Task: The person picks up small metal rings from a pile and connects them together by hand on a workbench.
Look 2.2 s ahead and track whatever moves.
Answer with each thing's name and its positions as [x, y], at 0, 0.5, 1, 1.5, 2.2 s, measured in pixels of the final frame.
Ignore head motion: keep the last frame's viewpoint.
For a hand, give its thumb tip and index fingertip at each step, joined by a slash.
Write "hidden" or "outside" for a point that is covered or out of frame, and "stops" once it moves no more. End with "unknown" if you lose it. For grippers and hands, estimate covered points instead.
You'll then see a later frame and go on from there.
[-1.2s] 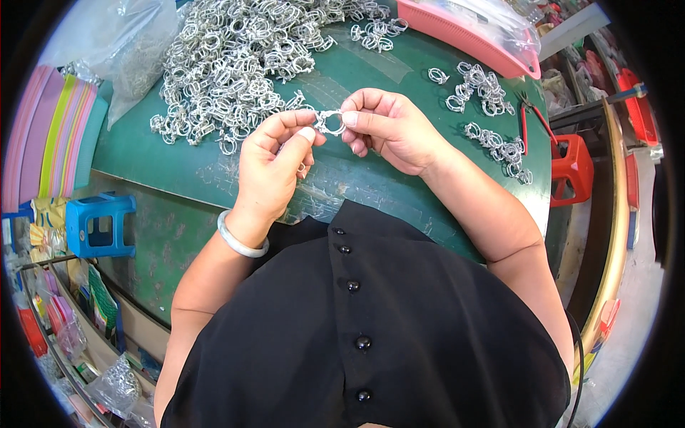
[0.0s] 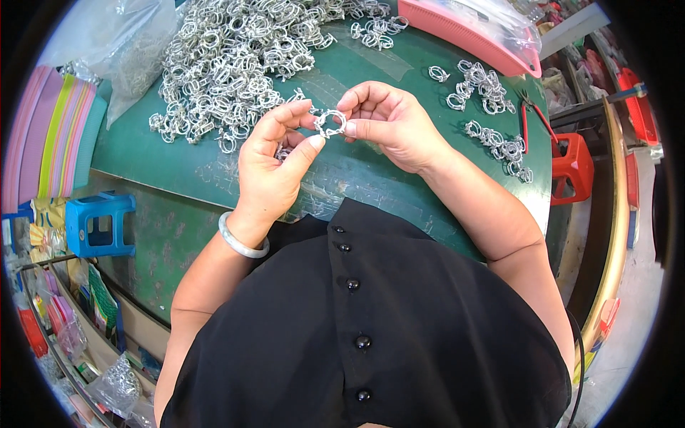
silver wire ring clamp: [331, 123] [332, 120] [310, 134] [276, 153] hidden
small bunch of silver wire rings: [284, 153] [289, 160] [294, 167] [277, 169] [287, 149]
silver wire ring clamp: hidden hidden [317, 115] [316, 117] [328, 124]
left hand: [320, 142]/[309, 105] [313, 140]/[316, 112] [294, 131]/[309, 115] [260, 129]/[288, 122] [324, 142]/[319, 125]
right hand: [348, 129]/[343, 107] [348, 125]/[345, 106] [344, 120]/[339, 110] [321, 129]/[321, 101] [333, 140]/[327, 111]

